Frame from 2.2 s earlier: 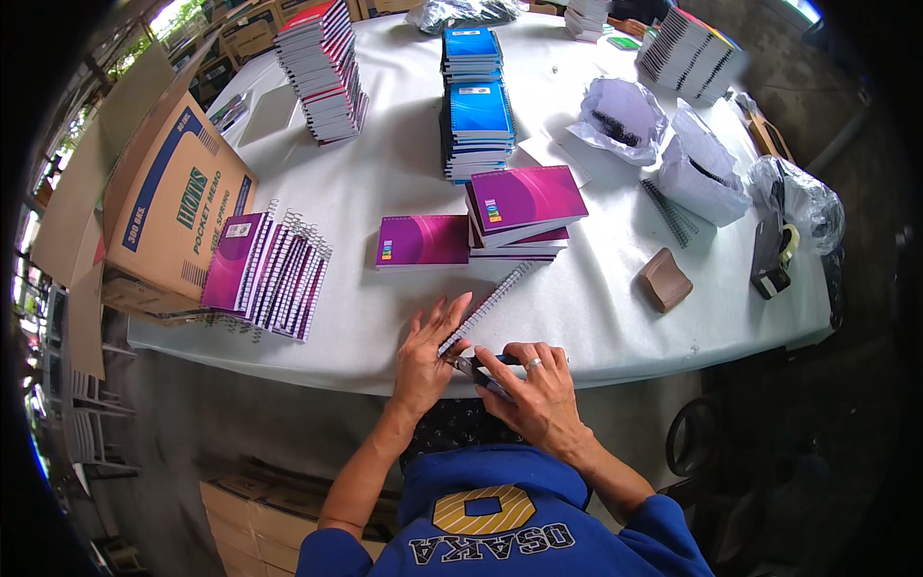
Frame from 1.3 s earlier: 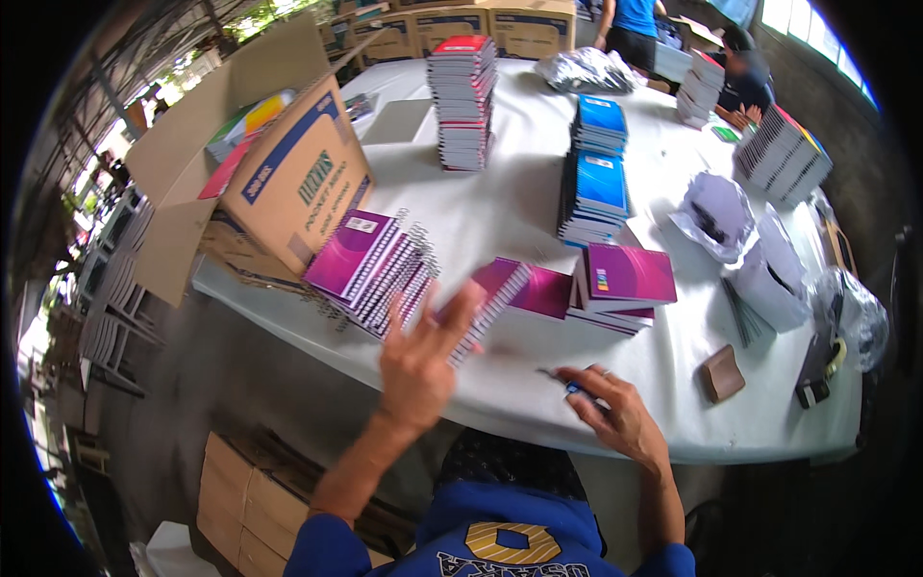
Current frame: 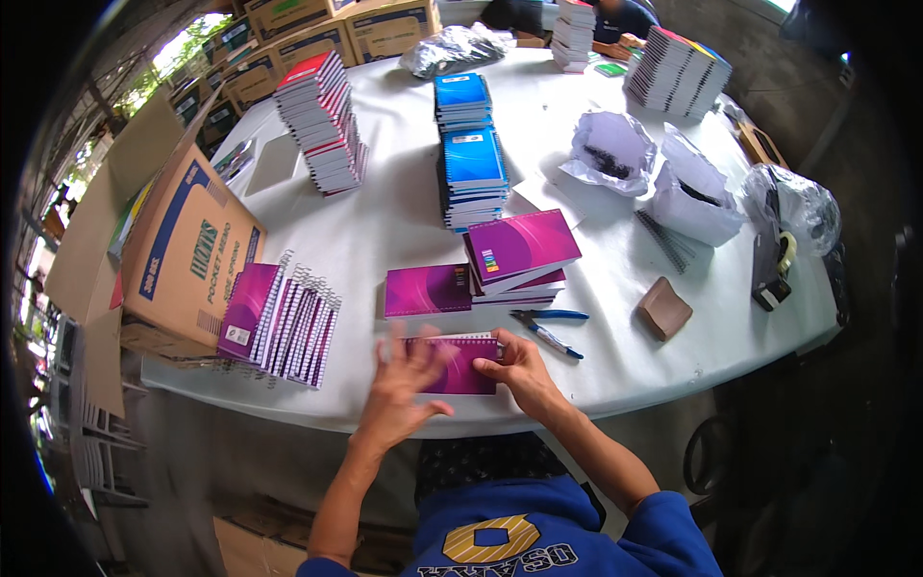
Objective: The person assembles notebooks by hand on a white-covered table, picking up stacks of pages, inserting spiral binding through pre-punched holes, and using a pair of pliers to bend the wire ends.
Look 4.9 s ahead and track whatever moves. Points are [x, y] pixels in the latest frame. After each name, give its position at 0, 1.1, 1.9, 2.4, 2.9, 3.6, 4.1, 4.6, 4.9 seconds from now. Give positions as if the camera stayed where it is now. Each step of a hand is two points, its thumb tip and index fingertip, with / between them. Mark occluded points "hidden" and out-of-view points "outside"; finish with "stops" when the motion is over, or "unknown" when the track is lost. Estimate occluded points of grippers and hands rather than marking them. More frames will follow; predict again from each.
brown rubber pad: [663, 309] [663, 309] [663, 309] [663, 309] [655, 306] [540, 356] [524, 357] [512, 351] [508, 353]
purple notebook: [453, 365] [462, 369] [469, 367] [466, 365] [466, 385] [465, 376] [470, 368] [480, 367] [485, 377]
spiral wire coil: hidden [663, 245] [560, 361] [554, 360] [558, 380] [559, 387] [549, 366] [531, 374] [523, 381]
left hand: [445, 393]/[442, 339] [501, 371]/[504, 329] [511, 373]/[519, 328] [513, 372]/[520, 329] [518, 409]/[523, 368] [493, 389]/[499, 322] [485, 385]/[489, 316] [480, 374]/[435, 299] [483, 378]/[443, 306]
right hand: [478, 357]/[473, 350] [642, 227]/[647, 229] [549, 361]/[541, 352] [539, 370]/[539, 351] [632, 340]/[634, 293] [557, 372]/[530, 357] [562, 358]/[524, 345] [541, 358]/[516, 348] [536, 361]/[513, 349]

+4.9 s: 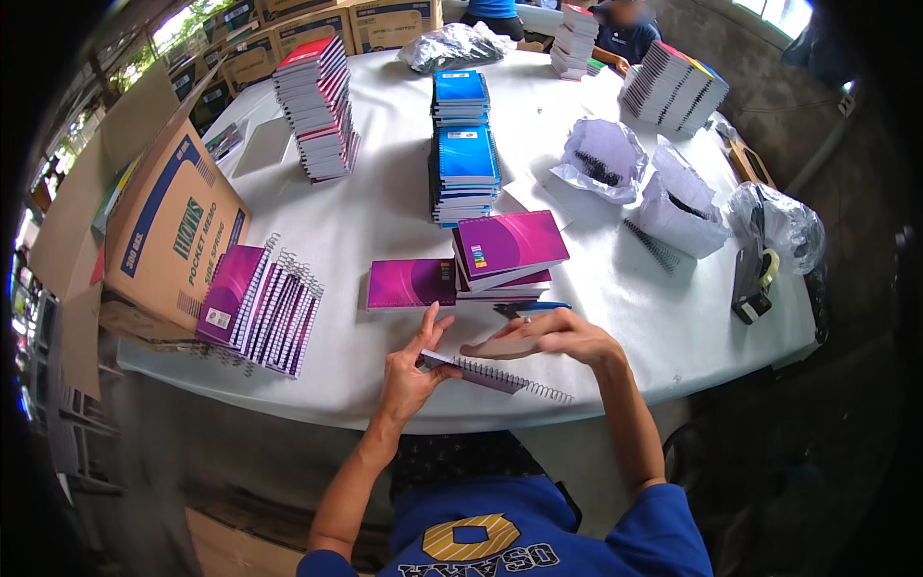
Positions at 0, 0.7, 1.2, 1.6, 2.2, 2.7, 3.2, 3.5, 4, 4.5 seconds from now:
blue-handled pliers: [525, 309] [525, 309] [528, 319] [483, 409] [477, 413] [506, 321] [515, 326] stops
brown rubber pad: [500, 346] [562, 316] [661, 342] stops
purple notebook: [470, 372] [472, 370] [457, 360] [463, 349] [457, 345] [209, 282] [213, 280] [202, 273] [225, 293] [231, 293]
spiral wire coil: [508, 378] [488, 363] [465, 360] [474, 352] [466, 347] [223, 270] [207, 262] [218, 257] [258, 293] [264, 293]
left hand: [467, 373]/[431, 299] [456, 382]/[453, 321] [452, 390]/[439, 348] [465, 387]/[453, 347] [455, 373]/[445, 336] [222, 305]/[212, 258] [174, 304]/[187, 248] [164, 254]/[193, 232] [222, 277]/[236, 257] [226, 258]/[250, 272]
right hand: [523, 358]/[499, 346] [576, 339]/[560, 313] [531, 335]/[547, 301] [489, 425]/[487, 387] [486, 415]/[482, 398] [511, 334]/[515, 304] [286, 301]/[286, 234] [238, 293]/[209, 276] [312, 287]/[294, 253] [262, 337]/[285, 284]

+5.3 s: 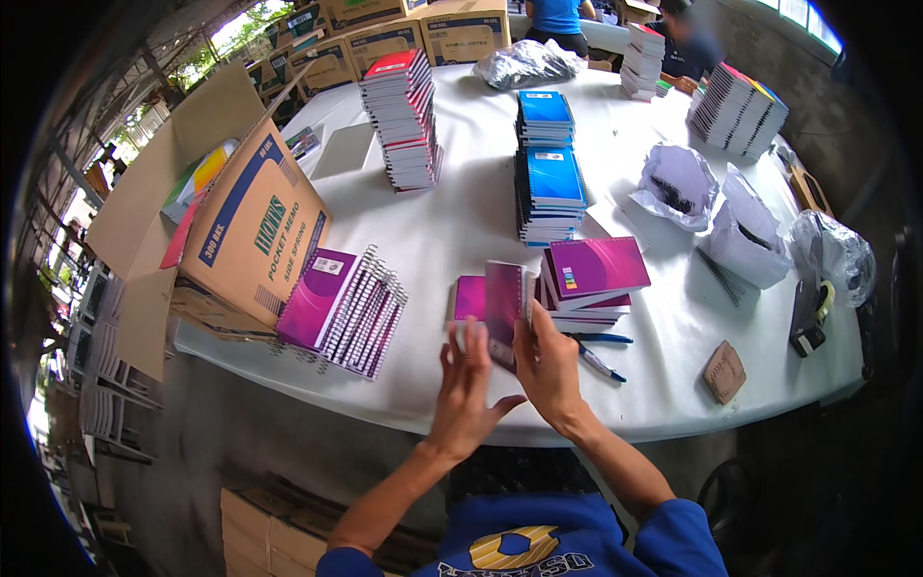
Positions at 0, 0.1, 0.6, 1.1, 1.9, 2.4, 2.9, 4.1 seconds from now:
purple notebook: [506, 310] [515, 335] [523, 374] [514, 381] [513, 385] [520, 378] stops
spiral wire coil: hidden hidden hidden [727, 272] [712, 285] [621, 378] [629, 378] [610, 377]
left hand: [515, 391]/[479, 325] [525, 385]/[508, 332] [517, 382]/[477, 312] [563, 392]/[564, 345] [561, 388]/[563, 337] [563, 385]/[569, 339] [563, 383]/[580, 341] [562, 393]/[572, 344]
right hand: [513, 342]/[517, 307] [527, 347]/[537, 317] [540, 381]/[547, 369] [609, 361]/[608, 341] [687, 280]/[690, 268] [581, 382]/[582, 371] [584, 383]/[584, 366] [662, 356]/[659, 343]

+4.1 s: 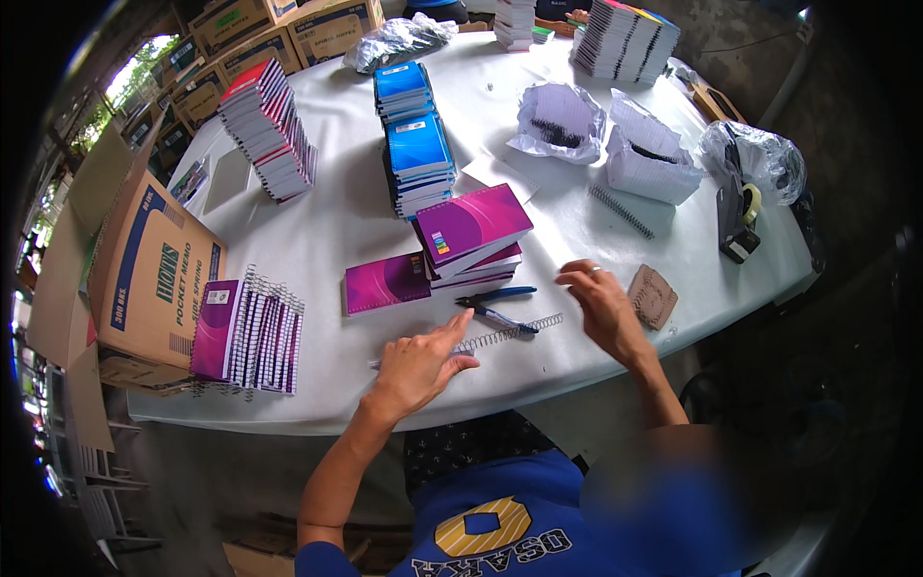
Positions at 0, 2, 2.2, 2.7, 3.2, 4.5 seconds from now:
brown rubber pad: [652, 297] [473, 323] [472, 336] [593, 277] [502, 327] [435, 342]
spiral wire coil: [512, 332] [500, 344] [501, 356] [510, 354] [502, 349] [455, 351]
left hand: [470, 360]/[467, 308] [438, 365]/[430, 295] [439, 369]/[433, 301] [467, 379]/[476, 318] [429, 383]/[420, 314] [430, 366]/[378, 302]
right hand: [569, 297]/[562, 284] [497, 333]/[459, 314] [493, 344]/[457, 327] [595, 246]/[594, 249] [519, 337]/[491, 314] [446, 354]/[424, 336]

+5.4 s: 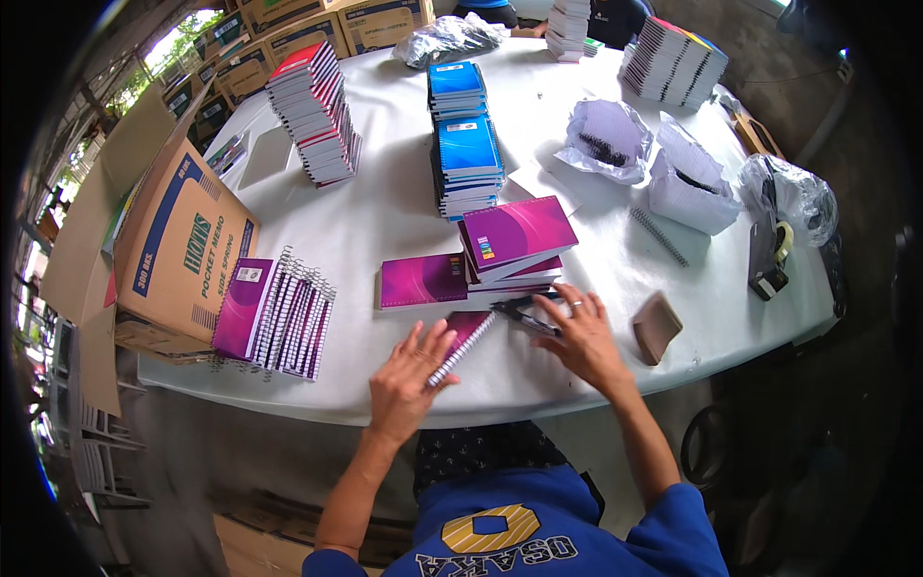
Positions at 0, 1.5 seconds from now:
blue-handled pliers: [531, 313] [507, 323]
purple notebook: [460, 343] [227, 300]
spiral wire coil: [466, 345] [231, 293]
left hand: [462, 379]/[451, 331] [251, 343]/[232, 282]
right hand: [545, 334]/[547, 297] [526, 331]/[523, 302]

